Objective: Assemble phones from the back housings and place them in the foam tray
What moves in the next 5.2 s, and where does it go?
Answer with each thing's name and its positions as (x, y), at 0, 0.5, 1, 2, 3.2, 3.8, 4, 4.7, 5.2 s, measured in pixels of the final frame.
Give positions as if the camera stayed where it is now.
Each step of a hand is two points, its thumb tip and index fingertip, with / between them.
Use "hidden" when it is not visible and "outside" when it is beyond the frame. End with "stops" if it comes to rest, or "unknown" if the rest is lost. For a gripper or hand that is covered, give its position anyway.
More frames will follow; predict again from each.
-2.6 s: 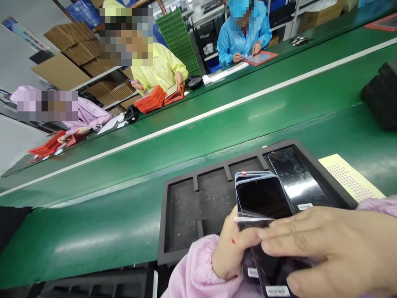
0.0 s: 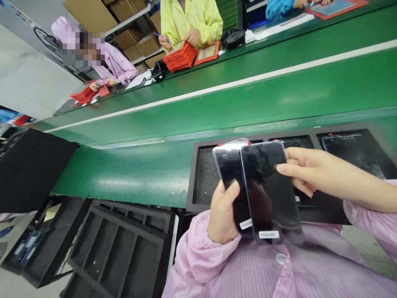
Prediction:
blue phone with screen film: (270, 192) (247, 151) (247, 151) (247, 151) hidden hidden hidden hidden hidden
blue phone with screen film: (232, 178) (248, 206) (259, 203) (205, 177) hidden hidden hidden hidden hidden
blue phone with white battery label: hidden hidden hidden hidden (215, 174) (213, 179) (220, 176) (226, 171) (226, 171)
blue phone with white battery label: hidden hidden hidden hidden (295, 173) (295, 173) (295, 173) (300, 148) (291, 171)
blue phone with white battery label: hidden hidden hidden hidden (357, 163) (380, 155) (363, 162) (378, 159) (378, 159)
left hand: (238, 180)/(235, 175) (250, 210)/(247, 197) (258, 208)/(258, 199) (202, 168)/(198, 156) (220, 176)/(210, 162) (209, 175)/(206, 165) (226, 174)/(222, 163) (250, 171)/(248, 149) (257, 172)/(253, 160)
right hand: (273, 163)/(286, 168) (258, 147)/(256, 150) (292, 248)/(272, 244) (319, 219)/(315, 203) (373, 157)/(369, 154) (383, 161)/(367, 148) (384, 158)/(364, 154) (311, 161)/(302, 140) (362, 167)/(352, 156)

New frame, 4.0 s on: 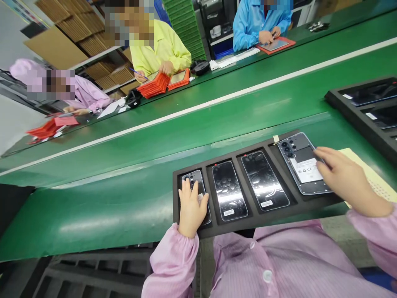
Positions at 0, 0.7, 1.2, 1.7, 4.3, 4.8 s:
blue phone with white battery label: (264, 180) (263, 157) (261, 179) stops
blue phone with white battery label: (305, 164) (312, 160) (312, 160) (312, 160) hidden (280, 148)
left hand: (204, 193)/(200, 182) (226, 186)/(221, 164) (233, 185)/(229, 173) (238, 211)/(239, 191) (187, 195)/(182, 190) (190, 185)/(187, 189)
right hand: (320, 157)/(310, 154) (271, 168)/(262, 150) (311, 165)/(304, 157) (339, 166)/(328, 160) unknown

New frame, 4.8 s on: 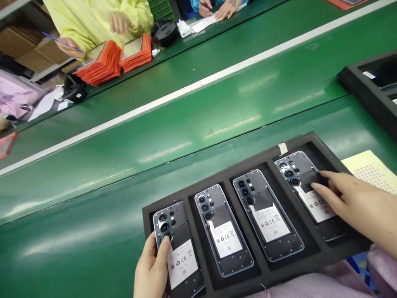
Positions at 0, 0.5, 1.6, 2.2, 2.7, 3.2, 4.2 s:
blue phone with white battery label: (179, 251) (216, 246) (214, 274) (213, 262) (308, 241) hidden (281, 251)
blue phone with white battery label: (223, 231) (223, 231) (195, 196) (228, 194) (277, 191) outside (264, 232)
blue phone with white battery label: (268, 215) (268, 215) (275, 250) (282, 241) (294, 223) outside (278, 234)
blue phone with white battery label: (310, 195) (331, 200) (282, 256) outside hidden hidden (318, 282)
left hand: (167, 232)/(167, 229) (203, 235)/(193, 215) (199, 245)/(193, 218) (188, 232)/(183, 223) outside/(272, 214) unknown
right hand: (319, 178)/(320, 181) (316, 178)/(318, 179) (260, 207)/(270, 199) (274, 213)/(269, 205) (323, 272)/(310, 177) outside/(311, 259) (281, 257)/(267, 205)

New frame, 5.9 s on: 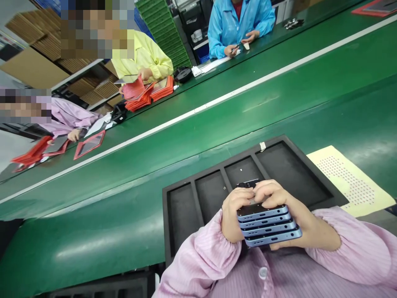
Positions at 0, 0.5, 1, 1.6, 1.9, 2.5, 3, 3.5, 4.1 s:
blue phone with white battery label: (270, 230) (270, 234) (270, 228) (245, 190) (248, 193) stops
blue phone with white battery label: (273, 238) (275, 243) (274, 237) (241, 192) (245, 196) (245, 194) stops
blue phone with white battery label: (267, 223) (267, 226) (267, 220) (249, 187) (253, 190) stops
blue phone with white battery label: (262, 211) (262, 213) (262, 209) (253, 183) (257, 185) (263, 189) stops
right hand: (273, 248)/(264, 210) (275, 253)/(267, 215) (267, 245)/(261, 210) (266, 158)/(258, 149) (242, 162)/(237, 152) (242, 163)/(235, 158) (249, 169)/(236, 157) (244, 169)/(237, 161) (250, 177)/(236, 158)

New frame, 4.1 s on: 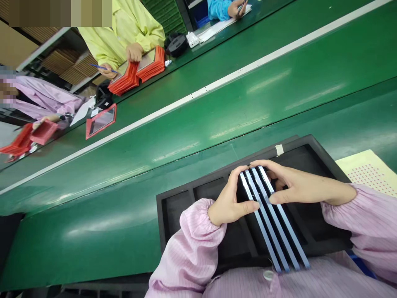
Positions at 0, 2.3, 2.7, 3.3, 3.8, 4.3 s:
blue phone with white battery label: (268, 220) hidden (255, 245) (290, 268) (275, 262) (274, 246)
blue phone with white battery label: (261, 222) hidden (313, 261) (309, 201) stops
blue phone with white battery label: (276, 219) hidden hidden (260, 256) (239, 248) hidden
blue phone with white battery label: (285, 217) hidden hidden (256, 248) (235, 245) hidden
right hand: (268, 199)/(248, 167) (292, 291)/(307, 275) (318, 244)/(299, 217) (311, 230)/(290, 216) outside (268, 254)/(283, 252)

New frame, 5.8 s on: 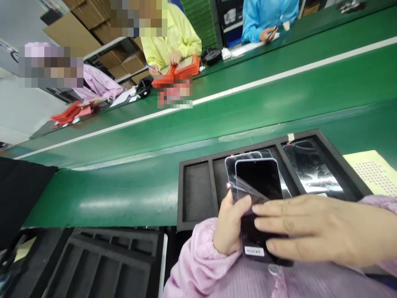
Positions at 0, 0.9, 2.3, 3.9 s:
blue phone with white battery label: (263, 211) (241, 175) (221, 163) (221, 163)
blue phone with white battery label: (231, 174) (190, 199) (239, 211) (202, 187)
left hand: (253, 196)/(250, 191) (193, 197)/(189, 190) (236, 213)/(237, 204) (201, 190)/(198, 182)
right hand: (297, 240)/(269, 245) (237, 170)/(253, 175) unknown

